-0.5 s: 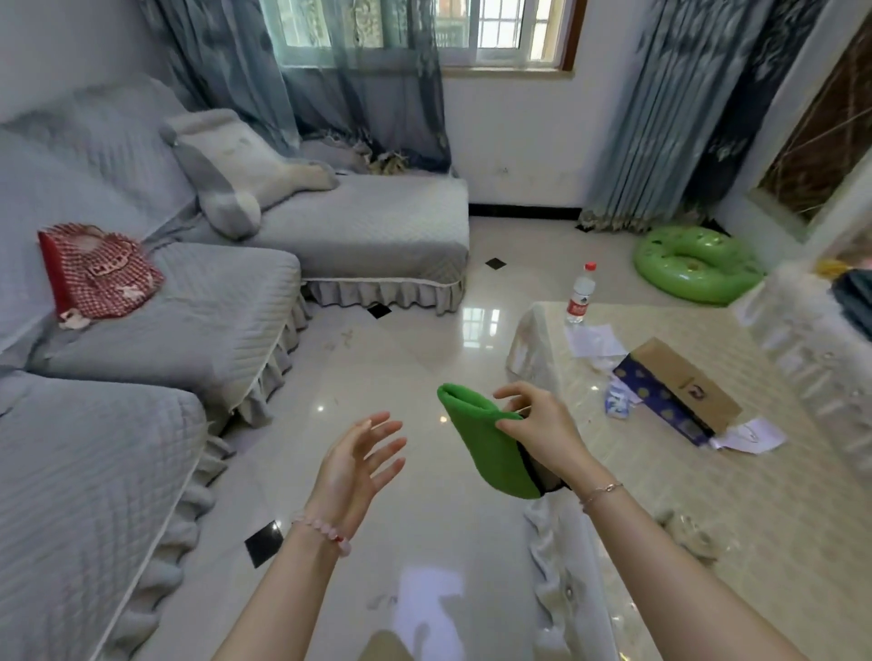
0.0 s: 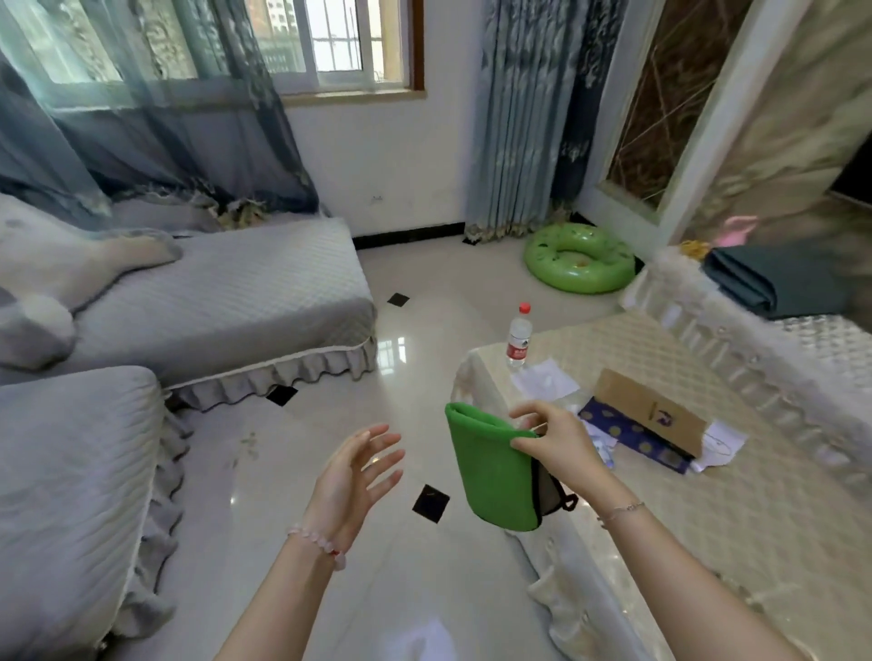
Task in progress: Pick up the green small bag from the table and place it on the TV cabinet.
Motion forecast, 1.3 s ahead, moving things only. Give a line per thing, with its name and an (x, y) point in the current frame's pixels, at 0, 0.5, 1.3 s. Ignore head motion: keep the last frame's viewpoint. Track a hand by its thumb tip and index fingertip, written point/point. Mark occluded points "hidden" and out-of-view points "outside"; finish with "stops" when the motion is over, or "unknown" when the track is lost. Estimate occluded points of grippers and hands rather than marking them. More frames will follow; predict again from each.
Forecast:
small green pouch: (501, 467) (503, 353) (574, 278)
left hand: (370, 433)/(390, 427) (429, 298)/(443, 298) (536, 225)/(544, 229)
right hand: (513, 446)/(508, 423) (511, 327)/(513, 311) (581, 268)/(587, 262)

